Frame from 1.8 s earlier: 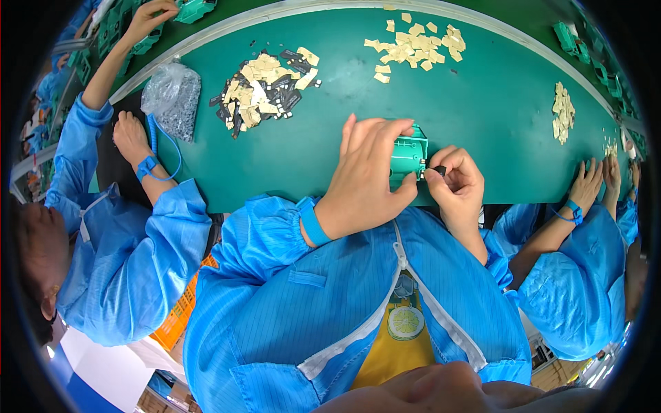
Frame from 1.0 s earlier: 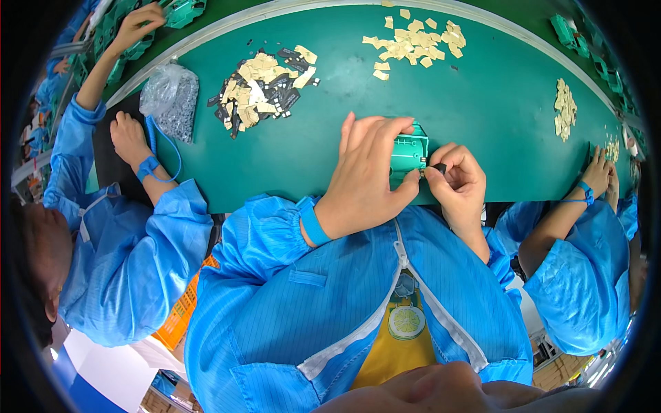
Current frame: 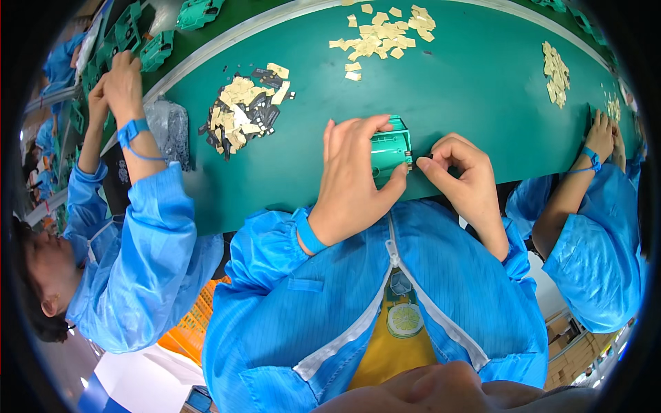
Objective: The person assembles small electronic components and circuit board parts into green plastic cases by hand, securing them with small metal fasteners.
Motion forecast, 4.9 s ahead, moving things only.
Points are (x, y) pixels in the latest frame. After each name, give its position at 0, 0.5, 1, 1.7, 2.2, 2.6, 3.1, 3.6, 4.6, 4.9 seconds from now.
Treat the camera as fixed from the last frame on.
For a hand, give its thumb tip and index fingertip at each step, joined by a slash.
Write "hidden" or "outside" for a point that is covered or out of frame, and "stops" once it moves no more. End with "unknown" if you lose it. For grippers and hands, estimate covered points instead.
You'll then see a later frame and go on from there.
green plastic case: (391, 148) (399, 154) (381, 177) (371, 177) (372, 179) (369, 180) (377, 185) (381, 198) (357, 261) (451, 134)
left hand: (396, 168)/(388, 117) (398, 176)/(388, 116) (386, 204)/(367, 135) (368, 206)/(349, 145) (366, 204)/(349, 147) (367, 205)/(348, 149) (368, 207)/(351, 153) (367, 205)/(354, 159) (368, 227)/(336, 176) (401, 219)/(367, 162)
right hand: (423, 163)/(435, 167) (418, 161)/(429, 165) (402, 185)/(413, 190) (392, 199)/(400, 198) (390, 202)/(404, 202) unknown

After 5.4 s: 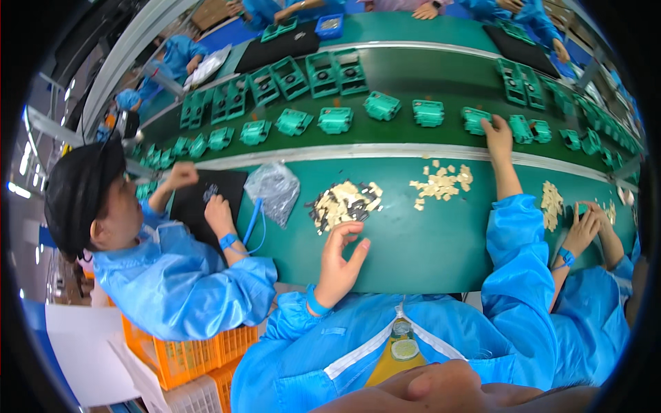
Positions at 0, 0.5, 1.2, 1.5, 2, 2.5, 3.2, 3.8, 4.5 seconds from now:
left hand: (365, 243)/(360, 227) (300, 215)/(293, 205) (330, 179)/(328, 178) (336, 178)/(332, 178) (342, 171)/(338, 169) (348, 173)/(340, 173) (356, 175)/(353, 172) (363, 223)/(361, 220) (323, 198)/(301, 181)
right hand: (483, 118)/(492, 114) (412, 196)/(415, 189) (409, 203)/(411, 198) (409, 205)/(411, 200) (411, 204)/(413, 201) (413, 204)/(415, 200) (409, 203)/(411, 200) (418, 200)/(420, 197) (421, 198)/(422, 195)

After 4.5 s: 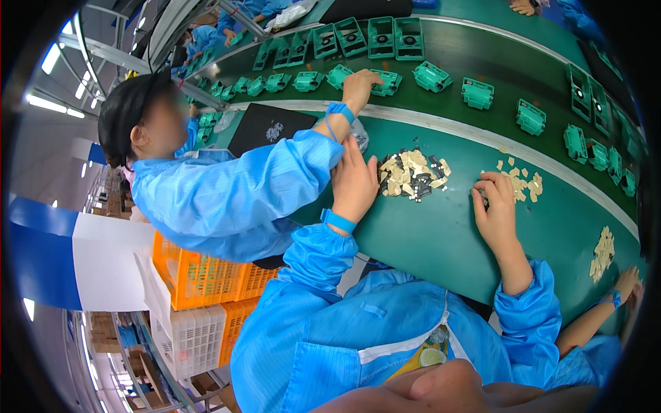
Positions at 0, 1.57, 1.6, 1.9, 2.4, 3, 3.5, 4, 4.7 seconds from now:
green plastic case: (575, 142) (575, 142) (575, 142) (575, 142) (575, 142) (569, 138) (563, 145) (487, 99) (487, 99)
left hand: (374, 160)/(354, 135) (351, 136)/(347, 128) (350, 136)/(347, 128) (343, 129)/(347, 127) (421, 139)/(432, 143) (507, 205)/(505, 220) (506, 207)/(523, 216) (506, 194)/(524, 199) (510, 195)/(529, 200)
right hand: (479, 192)/(481, 188) (479, 195)/(482, 193) (481, 195)/(484, 193) (483, 196)/(486, 194) (491, 196)/(494, 191) (559, 152)/(583, 148) (570, 170)/(569, 138) (539, 201)/(543, 197) (533, 209)/(536, 204)

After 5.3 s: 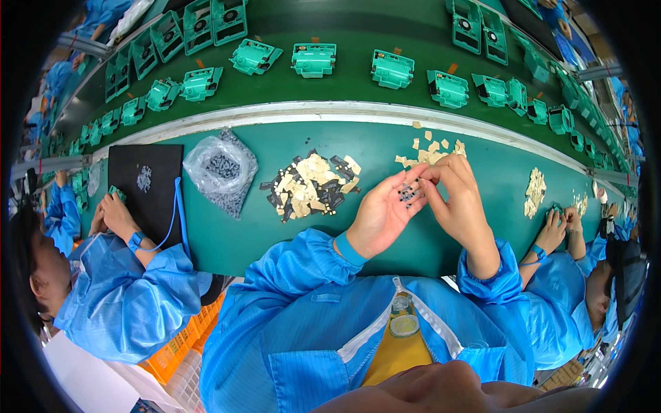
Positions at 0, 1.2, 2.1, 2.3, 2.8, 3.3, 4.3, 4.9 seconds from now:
left hand: (400, 172)/(424, 165) (408, 181)/(436, 176) (411, 180)/(439, 179) (410, 181)/(439, 180) (395, 167)/(427, 165) (397, 170)/(420, 167) (391, 164)/(430, 172) (394, 168)/(432, 174)
right hand: (428, 183)/(431, 179) (382, 66)/(383, 69) (372, 68)/(376, 67) (368, 67)/(371, 64) (366, 81)/(371, 74) (412, 179)/(413, 170) (419, 92)/(421, 91) (408, 86)/(408, 85)

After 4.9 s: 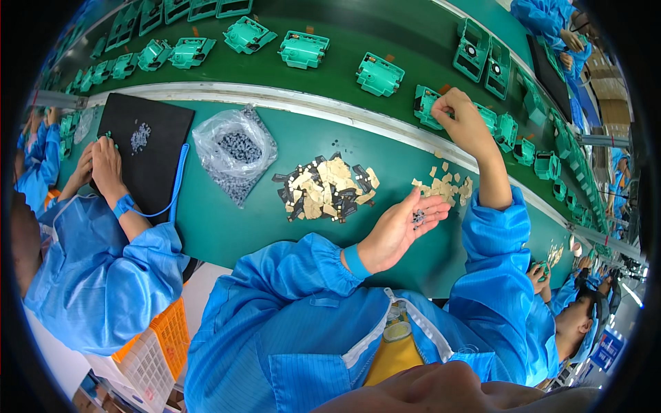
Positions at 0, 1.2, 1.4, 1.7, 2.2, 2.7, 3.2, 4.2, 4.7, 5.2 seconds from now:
left hand: (413, 187)/(442, 199) (415, 186)/(442, 200) (414, 187)/(442, 200) (407, 181)/(436, 188) (405, 181)/(431, 181) unknown
right hand: (438, 112)/(437, 111) (422, 103)/(423, 102) (419, 102)/(421, 99) (439, 115)/(441, 111) (439, 202)/(443, 199) (438, 205)/(441, 202) (437, 202)/(440, 200) (458, 109)/(459, 110) (452, 106)/(454, 107) (450, 103)/(453, 104)

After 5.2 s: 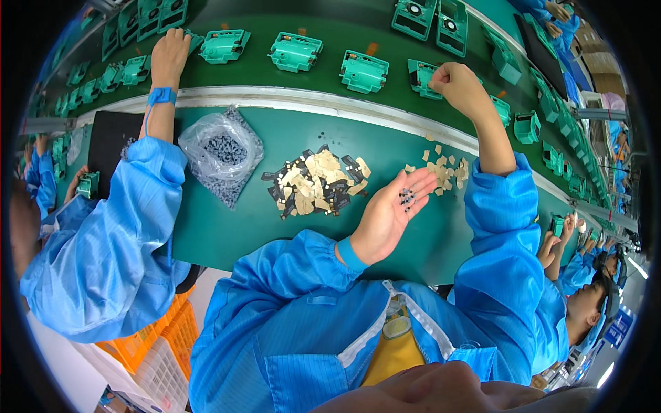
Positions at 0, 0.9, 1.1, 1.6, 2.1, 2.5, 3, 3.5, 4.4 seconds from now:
green plastic case: (493, 106) (493, 106) (493, 106) (493, 106) (493, 106) (457, 88) (452, 98) (450, 88) (433, 83)
right hand: (436, 84)/(440, 84) (426, 194)/(432, 190) (428, 195)/(430, 189) (470, 114)/(471, 114) (459, 93)/(459, 91) (439, 57)/(440, 58) (442, 132)/(442, 131) (456, 94)/(455, 94) (440, 87)/(437, 88)

